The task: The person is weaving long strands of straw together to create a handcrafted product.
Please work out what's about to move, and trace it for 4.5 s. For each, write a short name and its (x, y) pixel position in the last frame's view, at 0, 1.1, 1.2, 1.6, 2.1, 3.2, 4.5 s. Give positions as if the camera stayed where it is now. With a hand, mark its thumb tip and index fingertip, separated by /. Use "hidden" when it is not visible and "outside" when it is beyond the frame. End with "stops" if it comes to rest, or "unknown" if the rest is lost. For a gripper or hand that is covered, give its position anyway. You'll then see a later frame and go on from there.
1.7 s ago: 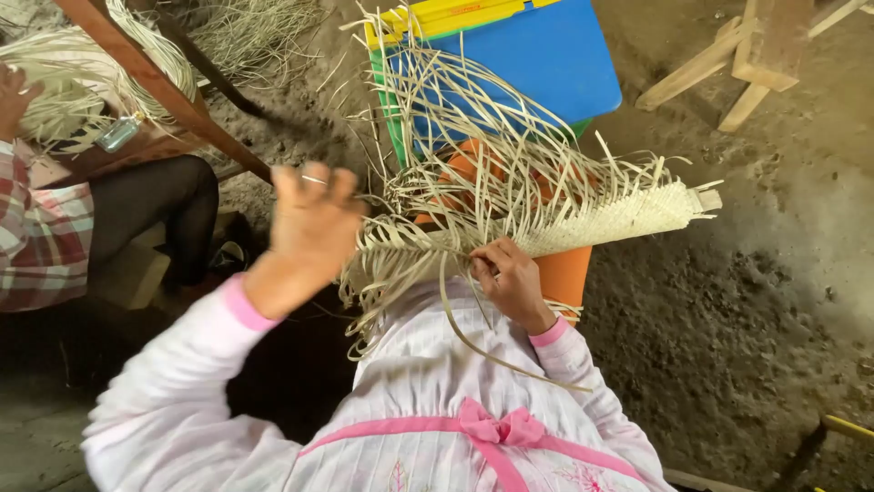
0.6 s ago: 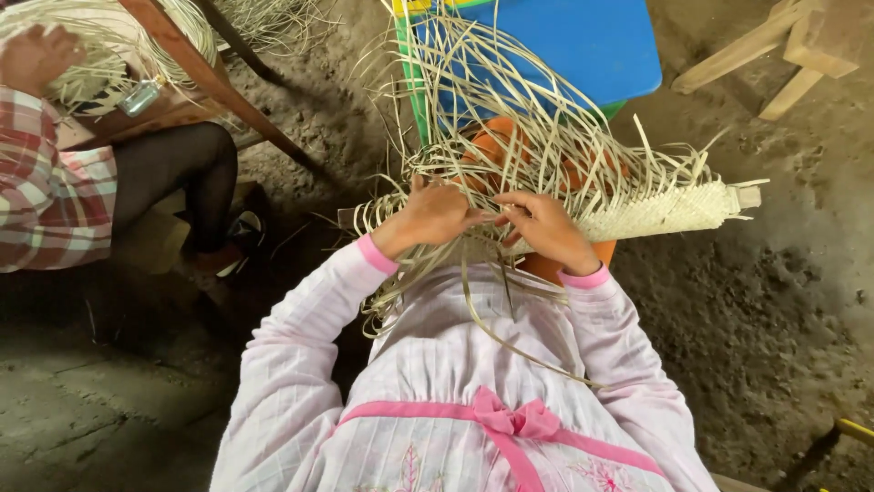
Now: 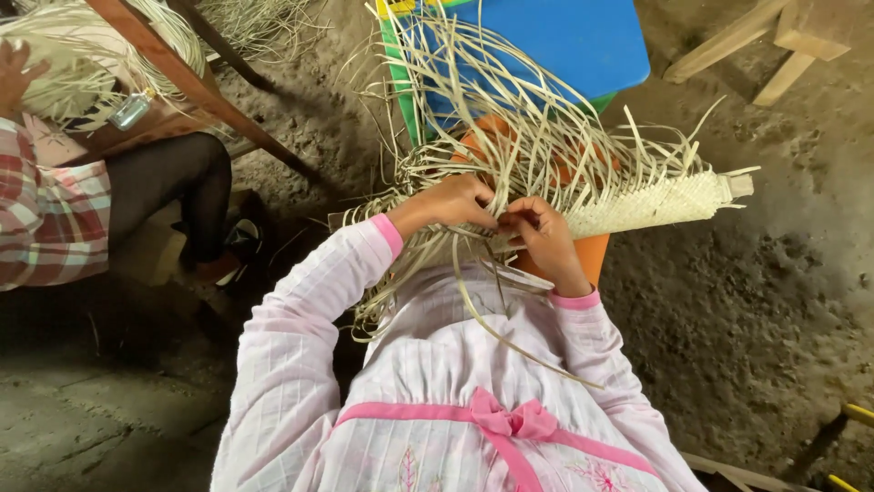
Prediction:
left hand: (498, 223)/(481, 225) (462, 244)/(449, 237) (463, 234)/(450, 232) (436, 218)/(448, 230) (430, 217)/(440, 235) (453, 219)/(443, 226) (458, 225)/(451, 227)
right hand: (512, 218)/(508, 208) (538, 175)/(532, 175) (572, 151)/(565, 154) (710, 77)/(712, 73) (645, 145)/(714, 133) (461, 214)/(468, 209) (468, 239)/(466, 232)

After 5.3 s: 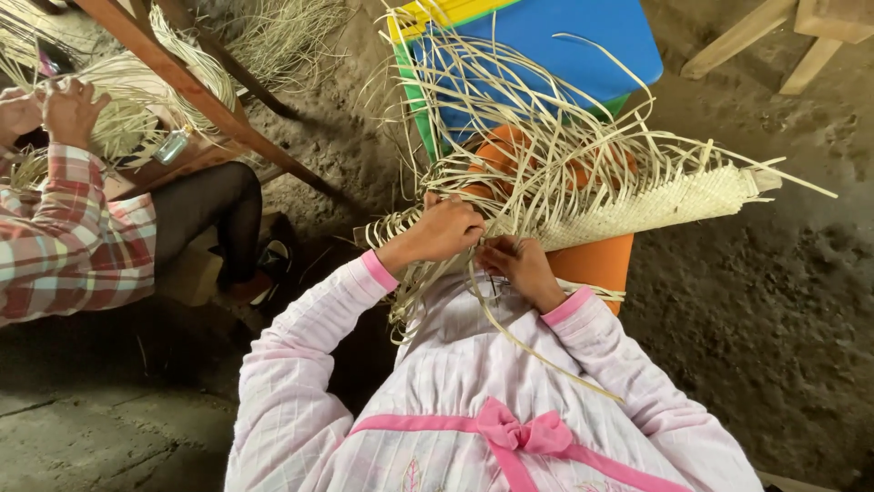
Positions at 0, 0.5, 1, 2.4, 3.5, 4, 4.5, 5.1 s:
left hand: (477, 231)/(463, 241) (470, 236)/(463, 237) (473, 235)/(469, 238) (481, 230)/(471, 236) (477, 237)/(466, 242) (477, 234)/(465, 240) (496, 237)/(468, 240) (489, 237)/(476, 236)
right hand: (478, 248)/(478, 251) (555, 197)/(547, 207) (485, 218)/(491, 218) (479, 249)/(501, 276) (504, 227)/(504, 230) (498, 224)/(503, 221) (480, 256)/(491, 263) (506, 246)/(491, 222)

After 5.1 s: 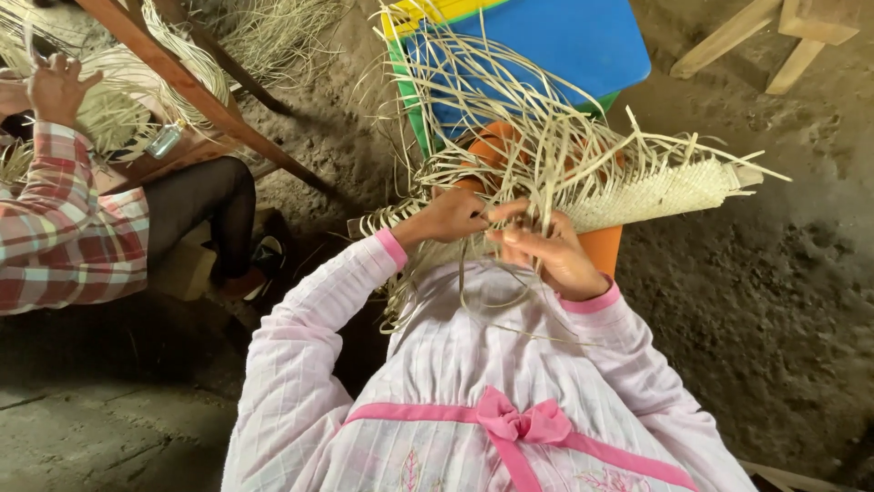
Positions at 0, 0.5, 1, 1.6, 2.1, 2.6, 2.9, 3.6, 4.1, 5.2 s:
right hand: (501, 234)/(486, 211) (519, 215)/(512, 207) (484, 243)/(484, 258) (513, 206)/(514, 219) (506, 227)/(511, 211) (491, 225)/(497, 217) (490, 241)/(500, 234) (486, 252)/(496, 235) (488, 245)/(486, 259) (515, 227)/(514, 238)

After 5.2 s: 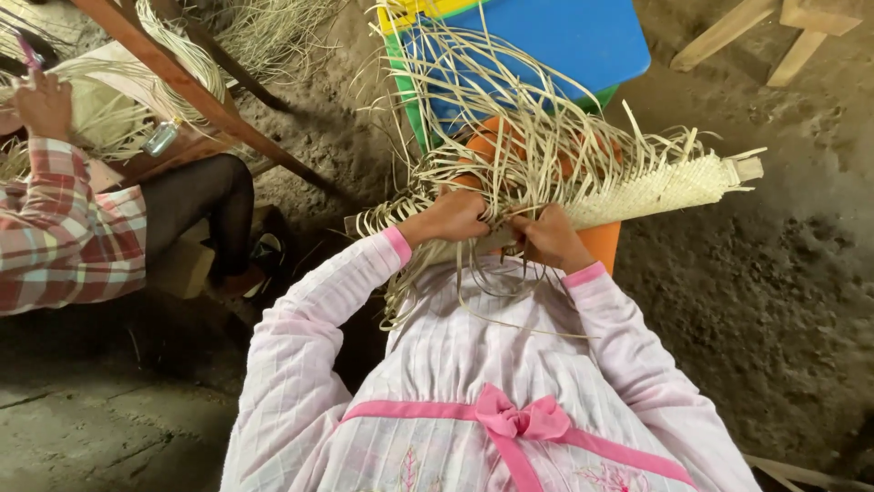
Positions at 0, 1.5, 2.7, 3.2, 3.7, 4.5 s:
left hand: (483, 228)/(467, 230) (497, 228)/(472, 227) (495, 223)/(480, 231) (498, 229)/(483, 231) (500, 222)/(481, 228) (525, 99)/(516, 40)
right hand: (513, 221)/(513, 233) (485, 255)/(485, 249) unknown

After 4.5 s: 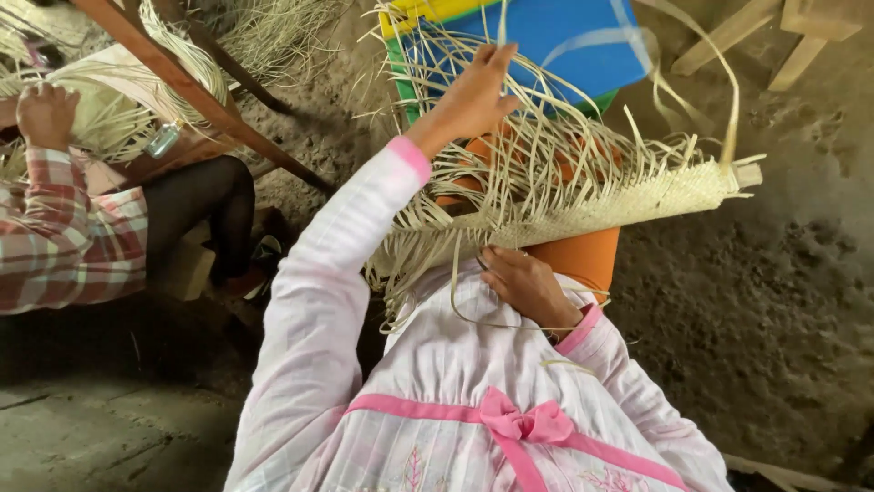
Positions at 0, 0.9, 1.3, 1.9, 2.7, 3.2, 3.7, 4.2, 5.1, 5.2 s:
woven straw piece with loose strands: (549, 219) (550, 223) (552, 219) (549, 220) (547, 219) (542, 219) (527, 217) (519, 221) (533, 219) (515, 223)
left hand: (520, 104)/(511, 46) (399, 210)/(398, 169) (444, 173)/(464, 164) (481, 219)/(481, 218) (388, 115)/(401, 110) (497, 241)/(502, 237) (514, 264)/(517, 254) (465, 207)/(478, 197) unknown
right hand: (483, 277)/(482, 253) (483, 272)/(482, 248) (488, 265)/(490, 244) (509, 236)/(506, 233) (498, 240)/(501, 237) (516, 229)/(512, 235) (506, 283)/(507, 241) (473, 251)/(477, 227) (480, 263)/(472, 256) (481, 252)/(479, 240)

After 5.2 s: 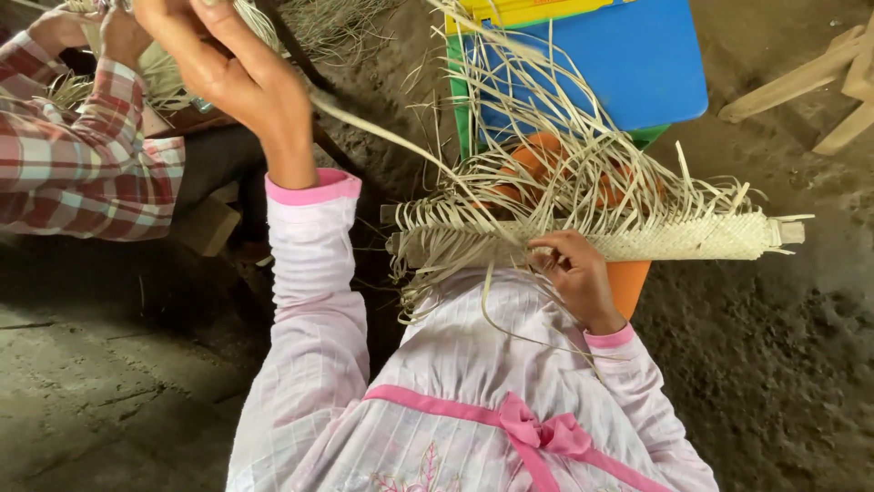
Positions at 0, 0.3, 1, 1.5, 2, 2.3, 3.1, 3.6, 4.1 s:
left hand: outside (398, 110)/(376, 78) (535, 240)/(537, 238) (538, 252)/(534, 245) (531, 253)/(532, 246) (532, 256)/(532, 247) (399, 144)/(419, 106) (517, 230)/(505, 236) (515, 236)/(500, 236)
right hand: (530, 259)/(529, 246) (533, 252)/(531, 238) (545, 248)/(542, 246) (548, 252)/(542, 250) (552, 257)/(546, 254) (546, 254)/(543, 253) (557, 254)/(563, 243) (542, 232)/(540, 228) (525, 225)/(528, 225)

